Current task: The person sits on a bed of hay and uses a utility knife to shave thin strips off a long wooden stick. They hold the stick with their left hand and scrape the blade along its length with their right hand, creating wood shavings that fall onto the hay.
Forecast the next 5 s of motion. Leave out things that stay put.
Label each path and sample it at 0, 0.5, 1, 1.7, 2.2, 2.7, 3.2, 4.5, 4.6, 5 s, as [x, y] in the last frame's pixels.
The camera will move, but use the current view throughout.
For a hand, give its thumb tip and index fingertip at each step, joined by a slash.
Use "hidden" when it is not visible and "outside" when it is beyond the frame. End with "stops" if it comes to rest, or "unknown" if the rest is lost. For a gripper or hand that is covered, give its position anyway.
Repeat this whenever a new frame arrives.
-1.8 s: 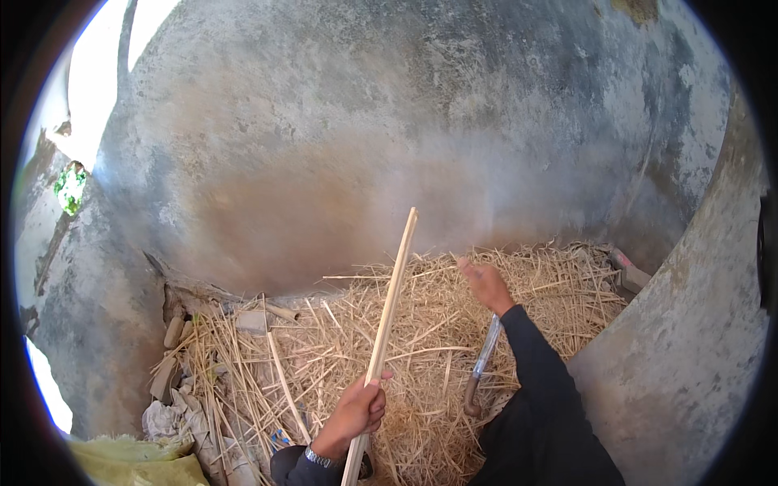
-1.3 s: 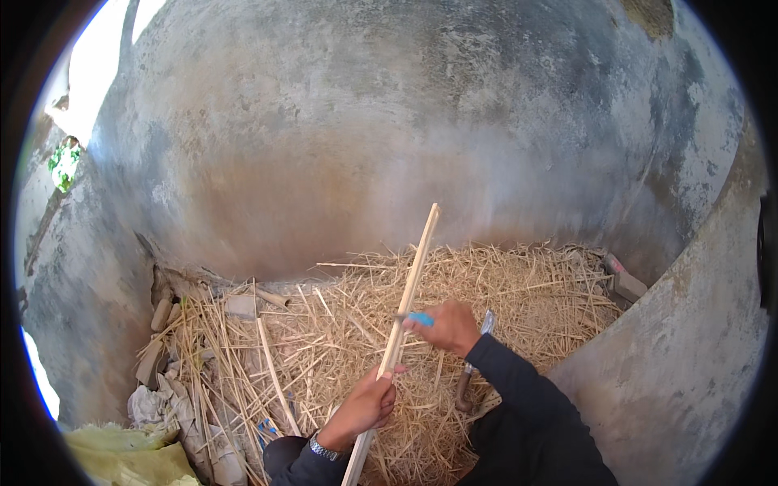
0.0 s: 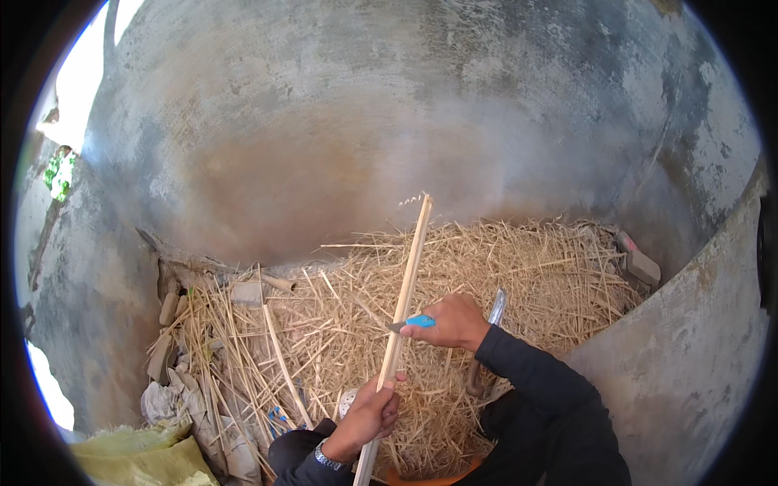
long pale wooden stick: [396, 337] [412, 334] [430, 358] [407, 334] [398, 331] [396, 344] [413, 359] [402, 334] [405, 337] [412, 343]
blue utility knife: [418, 322] [446, 282] [500, 242] [447, 271] [429, 292] [418, 327] [471, 261] [425, 314] [422, 321] [448, 281]
left hand: [393, 384]/[406, 381] [408, 411]/[411, 386] [419, 412]/[424, 401] [404, 393]/[403, 385] [403, 399]/[394, 389] [391, 399]/[385, 384] [402, 411]/[396, 401] [390, 379]/[413, 383] [393, 385]/[414, 389] [397, 401]/[413, 405]
right hand: [409, 322]/[443, 321] [426, 298]/[457, 295] [485, 238]/[511, 259] [429, 280]/[460, 290] [421, 289]/[452, 291] [403, 339]/[436, 329] [450, 262]/[480, 275] [414, 318]/[444, 317] [414, 318]/[445, 318] [430, 293]/[458, 298]

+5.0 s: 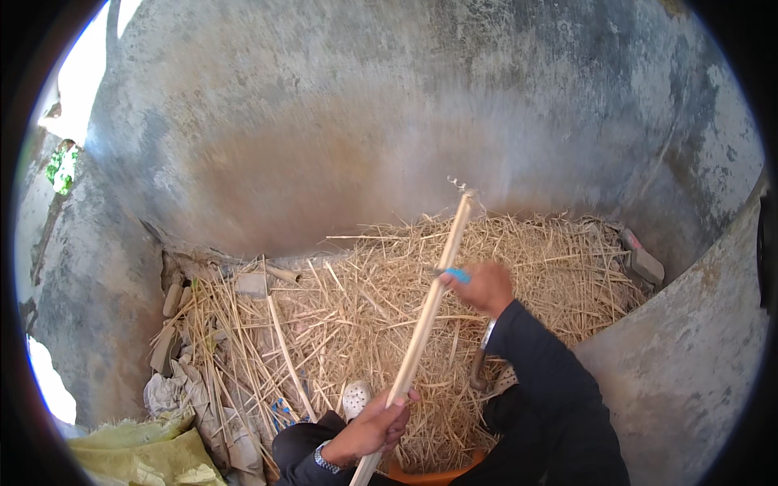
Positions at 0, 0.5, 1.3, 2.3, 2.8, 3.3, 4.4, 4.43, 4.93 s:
long pale wooden stick: [419, 337] [429, 347] [428, 336] [423, 332] [417, 336] [435, 357] [434, 390] stops
blue utility knife: [456, 275] [523, 233] [477, 255] [449, 298] [452, 274] [504, 235] [500, 260] stops
left hand: [403, 394]/[419, 399] [406, 402]/[422, 408] [404, 403]/[419, 407] [403, 408]/[411, 408] [409, 405]/[415, 404] [420, 416]/[427, 416] [411, 450]/[424, 434] [409, 451]/[423, 435] [403, 459]/[417, 443]
right hand: [438, 286]/[466, 292] [507, 226]/[526, 250] [457, 262]/[482, 275] [436, 311]/[465, 303] [437, 284]/[467, 278] [492, 235]/[514, 246] [489, 265]/[507, 261] [488, 266]/[506, 262] [481, 272]/[501, 265]

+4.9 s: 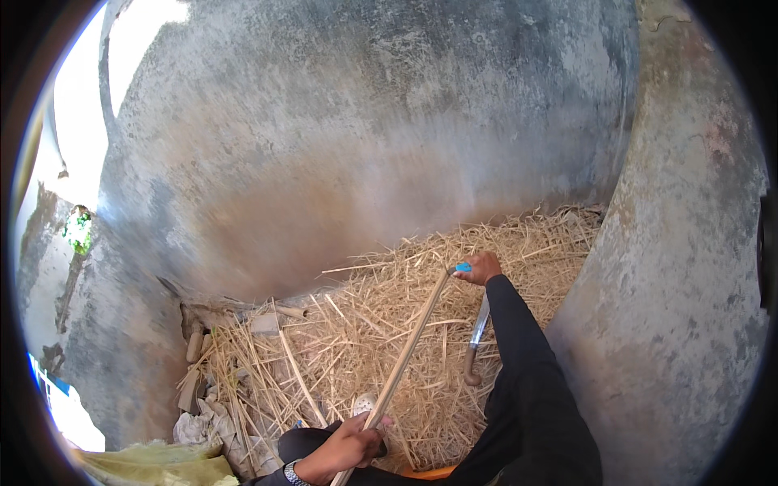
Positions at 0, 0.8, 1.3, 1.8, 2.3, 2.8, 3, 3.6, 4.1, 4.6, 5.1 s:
long pale wooden stick: [395, 375] [408, 326] [408, 338] [377, 317] [385, 316] [374, 331] [372, 334] [381, 341] [397, 336] [429, 336] [378, 330]
blue utility knife: [462, 267] [488, 228] [456, 245] [461, 249] [406, 294] [401, 288] [394, 301] [421, 269] [437, 257] [506, 241] [397, 325]
left hand: [378, 434]/[392, 421] [398, 407]/[408, 389] [389, 425]/[397, 418] [378, 384]/[389, 370] [388, 361]/[395, 351] [377, 367]/[381, 361] [373, 373]/[376, 365] [379, 385]/[383, 376] [386, 394]/[390, 385] [393, 410]/[402, 396] [378, 361]/[392, 366]
right hand: [449, 277]/[470, 269] [471, 221]/[486, 244] [446, 246]/[471, 251] [448, 241]/[471, 265] [390, 307]/[420, 304] [383, 303]/[411, 301] [377, 310]/[408, 305] [403, 277]/[433, 282] [419, 265]/[447, 273] [485, 234]/[504, 253] [390, 325]/[417, 319]

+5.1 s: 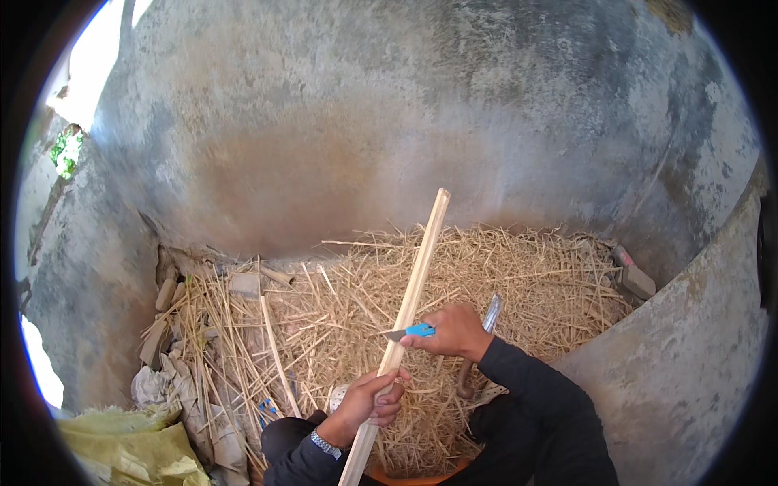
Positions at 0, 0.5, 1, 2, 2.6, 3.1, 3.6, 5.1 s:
long pale wooden stick: [399, 335] [401, 337] [404, 339] [393, 341] [394, 340] [405, 353] [393, 344] [403, 342]
blue utility knife: [417, 330] [436, 286] [439, 280] [405, 337] [424, 301] [460, 273] [419, 320] [469, 270]
left hand: [393, 372]/[408, 380] [393, 380]/[406, 391] [400, 398]/[402, 405] [392, 377]/[402, 384] [395, 388]/[394, 397] [393, 407]/[395, 413] [387, 400]/[381, 407] [390, 401]/[398, 402]
right hand: [411, 331]/[437, 327] [418, 300]/[445, 304] [425, 285]/[453, 287] [397, 336]/[428, 332] [408, 313]/[437, 305] [441, 277]/[468, 293] [405, 333]/[438, 330] [450, 273]/[475, 289]

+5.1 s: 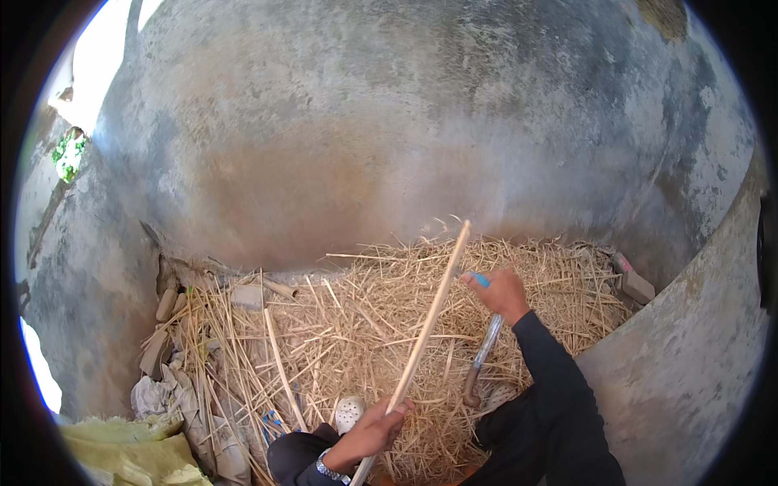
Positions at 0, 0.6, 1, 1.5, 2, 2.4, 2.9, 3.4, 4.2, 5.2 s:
long pale wooden stick: [417, 351] [423, 350] [426, 355] [429, 342] [408, 338] [423, 349] [420, 350] [412, 355] [433, 371] [420, 355]
blue utility knife: [479, 279] [466, 279] [471, 282] [549, 269] [431, 331] [460, 289] [453, 297] [435, 324] [546, 263] [452, 318]
left hand: [405, 409]/[412, 410] [414, 411]/[417, 415] [405, 428]/[406, 431] [395, 436]/[396, 433] [400, 390]/[413, 400] [418, 398]/[424, 408] [420, 404]/[423, 411] [411, 414]/[407, 419] [410, 426]/[412, 430] [402, 393]/[414, 420]
right hand: [462, 283]/[485, 298] [450, 286]/[475, 296] [457, 287]/[484, 297] [537, 260]/[546, 286] [416, 348]/[447, 340] [443, 304]/[469, 311] [441, 296]/[465, 306] [426, 335]/[455, 324] [529, 256]/[539, 275] [430, 343]/[454, 339]

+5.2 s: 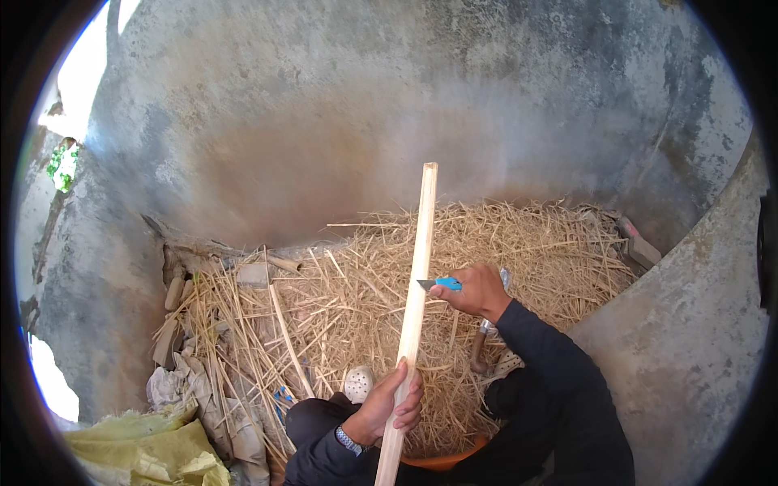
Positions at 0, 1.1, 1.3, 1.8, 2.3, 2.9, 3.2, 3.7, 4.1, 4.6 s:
long pale wooden stick: [413, 322] [433, 320] [453, 331] [429, 327] [412, 303] [412, 307] [406, 306] [420, 313] [429, 319] [439, 328]
blue utility knife: [445, 283] [471, 238] [505, 212] [528, 223] [438, 295] [441, 262] [428, 289] [454, 247] [462, 244] [488, 219]
left hand: [397, 362]/[411, 389] [419, 382]/[427, 409] [432, 391]/[438, 417] [404, 392]/[420, 411] [414, 330]/[418, 348] [416, 356]/[412, 356] [412, 356]/[406, 354] [422, 371]/[417, 367] [426, 382]/[416, 376] [435, 398]/[427, 392]
right hand: [424, 309]/[449, 304] [458, 239]/[480, 249] [490, 213]/[510, 223] [516, 213]/[524, 237] [428, 309]/[456, 302] [423, 276]/[449, 281] [414, 304]/[447, 292] [435, 257]/[462, 269] [448, 249]/[471, 255] [478, 219]/[500, 236]

